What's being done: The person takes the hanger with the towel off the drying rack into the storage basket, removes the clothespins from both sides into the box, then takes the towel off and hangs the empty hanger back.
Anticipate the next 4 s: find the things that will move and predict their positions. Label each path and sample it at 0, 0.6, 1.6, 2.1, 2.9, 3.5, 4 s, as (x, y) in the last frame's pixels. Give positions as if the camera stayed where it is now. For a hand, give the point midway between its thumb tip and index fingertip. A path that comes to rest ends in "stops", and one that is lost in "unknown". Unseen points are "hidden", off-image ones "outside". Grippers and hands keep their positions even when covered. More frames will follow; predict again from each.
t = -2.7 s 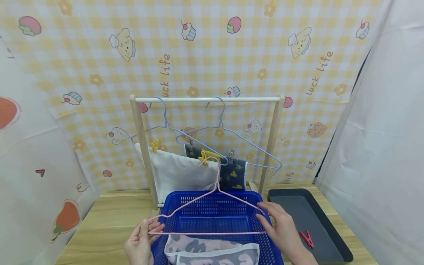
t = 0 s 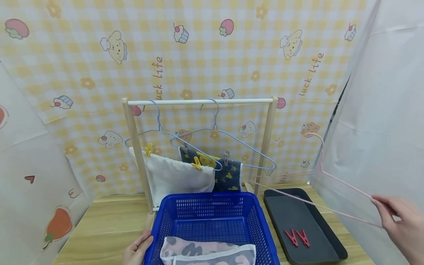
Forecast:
pink wire hanger: (302, 165) (291, 122) (267, 130) (265, 130) (262, 129) stops
blue wire hanger: (215, 130) (215, 130) (215, 130) (215, 130) (214, 131) (230, 114) (260, 111)
navy towel with yellow print: (221, 172) (221, 172) (221, 172) (221, 172) (217, 171) (219, 161) (239, 166)
gray clothespin: (227, 158) (227, 158) (227, 158) (227, 158) (227, 158) (236, 146) (263, 148)
gray clothespin: (185, 147) (185, 147) (185, 147) (185, 147) (185, 147) (193, 132) (214, 132)

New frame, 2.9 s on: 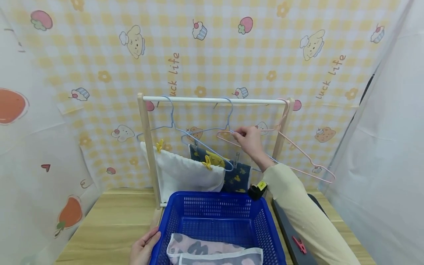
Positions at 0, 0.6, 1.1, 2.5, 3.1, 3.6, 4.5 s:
blue wire hanger: (227, 130) (245, 114) (277, 112) (313, 112) (257, 131) (240, 170) (243, 206)
navy towel with yellow print: (229, 172) (232, 161) (254, 167) (271, 191) (222, 199) (217, 220) (216, 241)
gray clothespin: (237, 159) (249, 147) (278, 150) (313, 162) (260, 173) (248, 206) (254, 257)
gray clothespin: (196, 146) (205, 130) (227, 132) (232, 144) (187, 162) (183, 200) (184, 239)
left hand: (158, 233) (157, 233) (157, 233) (157, 233) (156, 233) (154, 226) (165, 225)
right hand: (231, 133) (249, 119) (281, 118) (322, 117) (263, 136) (246, 175) (246, 212)

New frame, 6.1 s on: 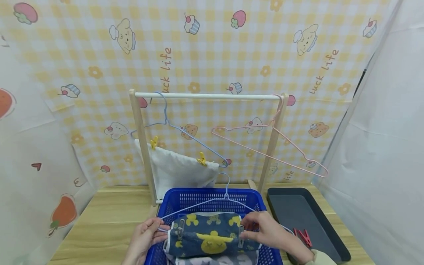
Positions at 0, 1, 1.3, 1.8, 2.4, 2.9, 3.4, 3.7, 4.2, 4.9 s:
gray clothespin: (241, 236) (248, 215) (262, 205) (292, 204) (309, 218) (314, 236) (316, 238) stops
right hand: (237, 233) (247, 214) (260, 203) (287, 197) (306, 215) (313, 237) unknown

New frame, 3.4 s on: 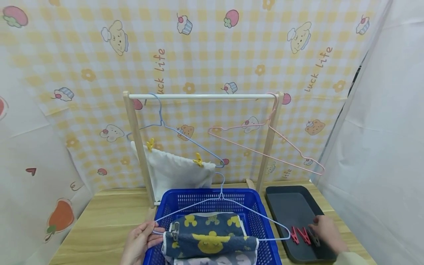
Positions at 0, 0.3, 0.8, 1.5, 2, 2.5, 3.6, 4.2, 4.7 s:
gray clothespin: (175, 231) (175, 231) (175, 231) (175, 231) (175, 232) (175, 230) (226, 196) (278, 206) (281, 207)

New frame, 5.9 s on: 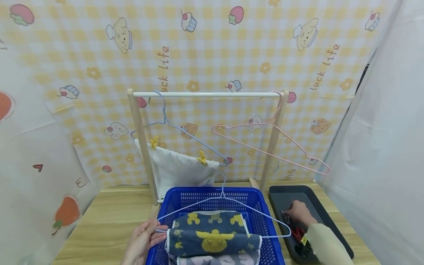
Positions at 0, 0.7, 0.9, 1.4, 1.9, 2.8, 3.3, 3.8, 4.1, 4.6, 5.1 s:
blue wire hanger: (223, 197) (223, 189) (223, 189) (222, 189) (220, 183) (218, 183) (219, 184) (217, 183) (216, 179) (217, 182) (218, 184)
left hand: (155, 225) (160, 217) (160, 216) (159, 214) (157, 212) (153, 212) stops
right hand: (286, 216) (268, 223) (256, 230) (252, 239) (246, 257) (240, 244) (238, 260) unknown

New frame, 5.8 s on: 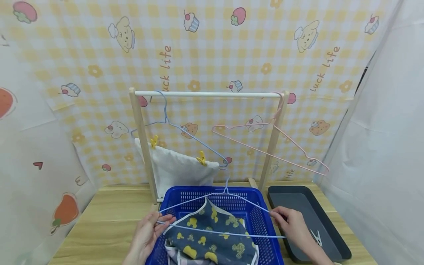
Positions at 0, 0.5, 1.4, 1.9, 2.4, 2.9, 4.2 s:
blue wire hanger: (226, 194) (243, 187) (272, 156) (284, 134) (285, 102) (251, 125) (245, 125)
right hand: (269, 216) (293, 208) (336, 183) (354, 153) (344, 132) (294, 150) (207, 139)

